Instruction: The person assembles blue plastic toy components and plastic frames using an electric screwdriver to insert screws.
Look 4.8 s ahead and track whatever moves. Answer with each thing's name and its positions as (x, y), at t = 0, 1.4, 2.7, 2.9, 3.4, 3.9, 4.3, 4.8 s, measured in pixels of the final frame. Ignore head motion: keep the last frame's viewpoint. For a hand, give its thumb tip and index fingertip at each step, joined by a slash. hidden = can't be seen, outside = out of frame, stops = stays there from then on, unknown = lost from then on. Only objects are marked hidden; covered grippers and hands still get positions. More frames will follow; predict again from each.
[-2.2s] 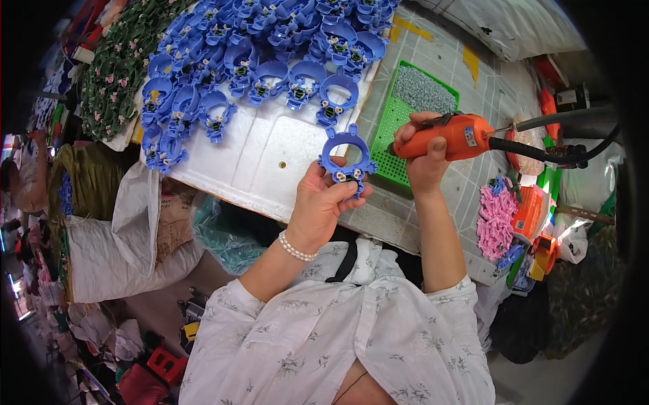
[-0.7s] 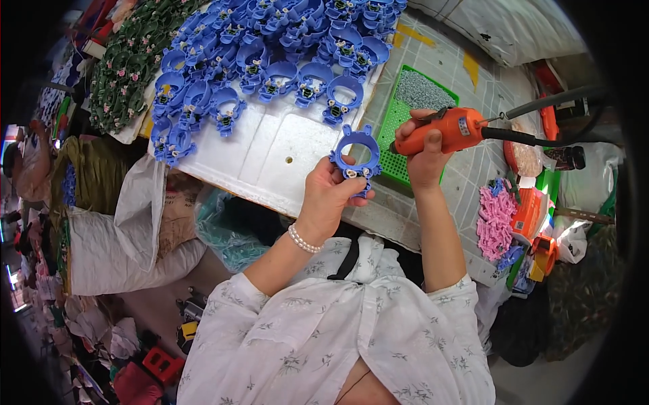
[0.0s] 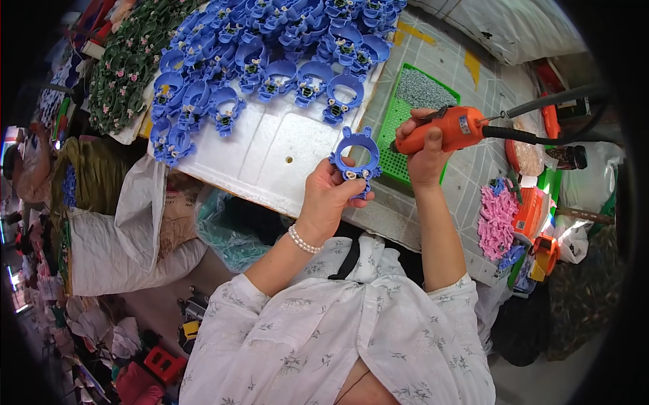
orange electric screwdriver: (442, 132) (463, 222) (454, 242) (488, 209) (510, 154) (513, 146) (506, 136) (494, 124)
blue plastic toy frame: (357, 160) (377, 166) (374, 169) (359, 160) (378, 157) (411, 161) (418, 169) (439, 203)
left hand: (362, 181)/(354, 164) (380, 189)/(375, 174) (383, 192)/(375, 178) (364, 185)/(358, 164) (383, 185)/(390, 142) (415, 184)/(421, 150) (418, 189)/(431, 156) (431, 226)/(440, 178)
right hand: (434, 131)/(420, 112) (480, 268)/(437, 170) (471, 278)/(425, 186) (508, 231)/(459, 152) (495, 145)/(494, 134) (483, 144)/(502, 133) (473, 146)/(498, 129) (454, 246)/(474, 228)

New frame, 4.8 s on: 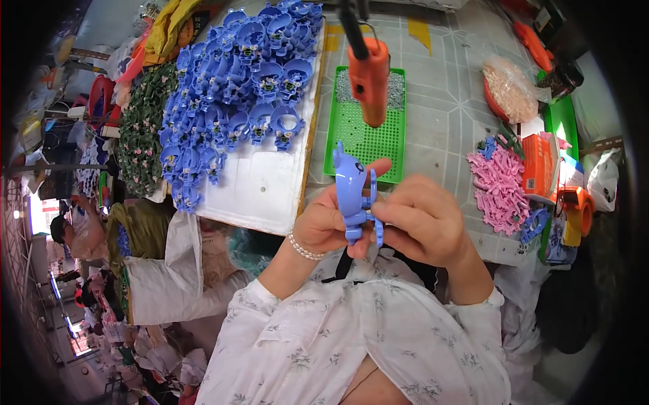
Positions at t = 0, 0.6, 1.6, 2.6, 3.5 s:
blue plastic toy frame: (354, 194) (378, 196) (383, 208) (377, 197) (351, 202)
left hand: (349, 219)/(379, 166) (376, 221)/(386, 172) (379, 230)/(391, 183) (376, 213)/(361, 175) (351, 223)/(339, 183)
right hand: (382, 234)/(382, 210) (396, 221)/(399, 206) (410, 221)/(397, 220) (397, 217)/(388, 198) (354, 233)/(363, 213)

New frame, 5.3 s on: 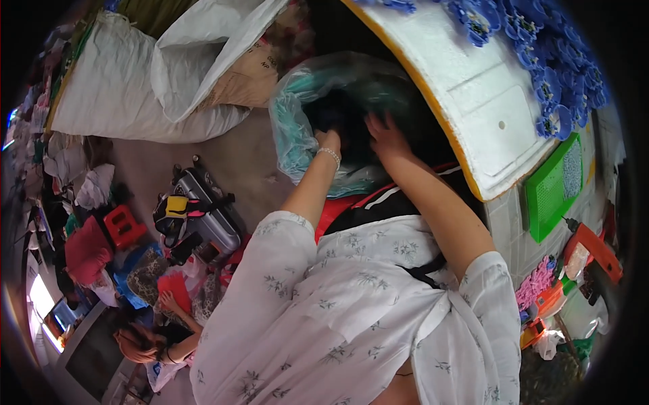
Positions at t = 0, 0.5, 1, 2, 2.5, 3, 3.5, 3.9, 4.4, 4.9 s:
blue plastic toy frame: (555, 123) (555, 123) (555, 123) (555, 123) (555, 123) (555, 123) (555, 123) (555, 123) (555, 129) (537, 138)
left hand: (339, 124)/(327, 125) (350, 123)/(339, 129) (373, 126)/(369, 121) (360, 116)/(362, 114) (388, 131)/(381, 112) (526, 133)/(527, 115) (532, 128)/(534, 112) (523, 125)/(523, 114) (533, 139)/(525, 123) (511, 149)/(497, 127)
right hand: (386, 147)/(380, 137) (410, 150)/(409, 151) (406, 152)/(407, 156) (406, 147)/(406, 148) (461, 231)/(462, 203) (589, 260)/(601, 261) (586, 235)/(600, 241) (588, 234)/(598, 234) (586, 234)/(592, 229) (584, 231)/(589, 223)

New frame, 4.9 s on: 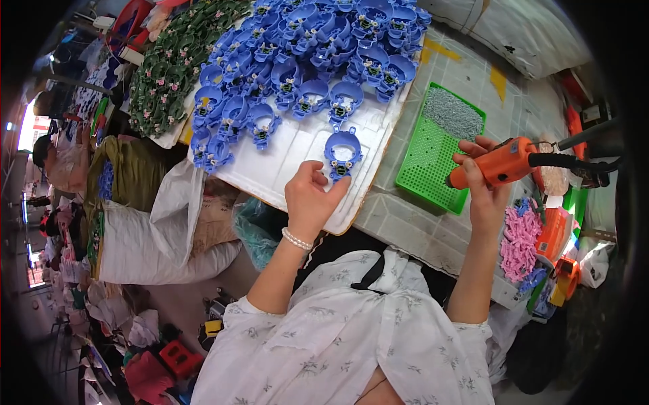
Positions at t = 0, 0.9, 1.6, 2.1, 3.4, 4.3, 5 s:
orange electric screwdriver: (495, 165) (498, 161) (496, 140) (487, 148) (486, 149) (484, 218) (480, 218)
blue plastic toy frame: (343, 155) (363, 166) (373, 172) (385, 179) (386, 171) (400, 175) (403, 177)
left hand: (344, 178)/(325, 173) (362, 180)/(349, 162) (367, 177)/(380, 161) (383, 206)/(392, 170) (391, 196)/(392, 166) (406, 197)/(402, 173) (414, 196)/(406, 177)
right hand: (467, 159)/(479, 141) (471, 153)/(477, 140) (474, 128)/(476, 119) (467, 137)/(467, 129) (467, 138)/(466, 131) (487, 236)/(469, 174) (478, 228)/(460, 176)

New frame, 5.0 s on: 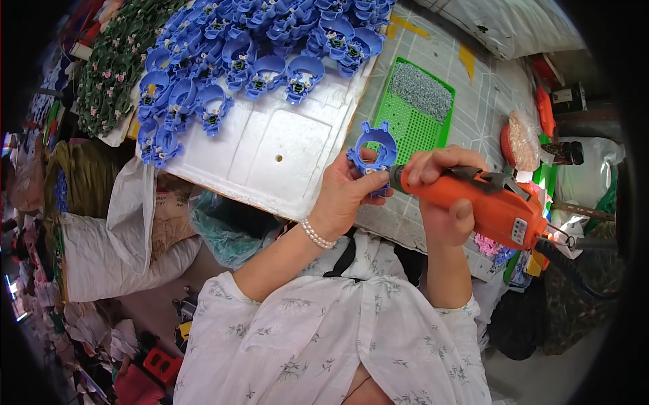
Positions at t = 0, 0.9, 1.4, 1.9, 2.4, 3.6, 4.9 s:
orange electric screwdriver: (474, 202) (475, 222) (467, 137) (456, 134) (461, 135) (457, 204) (482, 123)
blue plastic toy frame: (373, 156) (371, 165) (358, 148) (358, 144) (359, 145) (375, 152) (226, 174)
left hand: (384, 175)/(375, 156) (380, 180)/(371, 173) (362, 166)/(355, 147) (361, 161)/(353, 137) (357, 174)/(353, 138) (381, 174)/(371, 156) (242, 193)/(228, 171)
right hand: (468, 212)/(442, 154) (469, 250)/(446, 182) (447, 125)/(442, 113) (433, 123)/(428, 111) (444, 125)/(434, 112) (466, 242)/(445, 166) (468, 111)/(465, 93)

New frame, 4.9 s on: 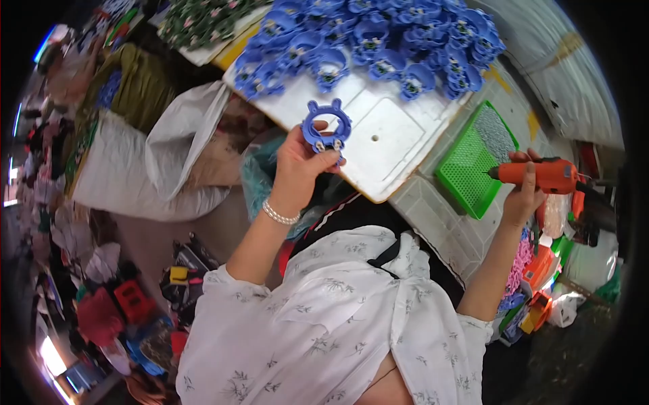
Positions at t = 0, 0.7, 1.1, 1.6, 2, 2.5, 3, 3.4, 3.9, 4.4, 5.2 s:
blue plastic toy frame: (327, 129) (280, 172) (288, 177) hidden hidden hidden hidden hidden hidden hidden hidden
blue plastic toy frame: (279, 24) (279, 24) (279, 24) (279, 24) (279, 24) (279, 24) (279, 24) (272, 26) (344, 62) (419, 163) (430, 169)
left hand: (336, 152)/(327, 128) (289, 184)/(281, 174) (287, 187)/(280, 182) (319, 181)/(317, 179) (310, 184)/(308, 181) (303, 170)/(298, 165) (263, 22)/(247, 22) (266, 15)/(260, 19) (334, 49)/(328, 55) (417, 147)/(409, 144) (441, 178)/(443, 166)
right hand: (530, 163)/(531, 149) (334, 188)/(331, 181) (350, 184)/(352, 186) (356, 191)/(357, 193) (357, 190)/(358, 192) (335, 189)/(339, 178) (384, 244)/(378, 227) (402, 240)/(396, 229) (417, 179)/(416, 164) (444, 152)/(442, 161) (524, 157)/(544, 151)

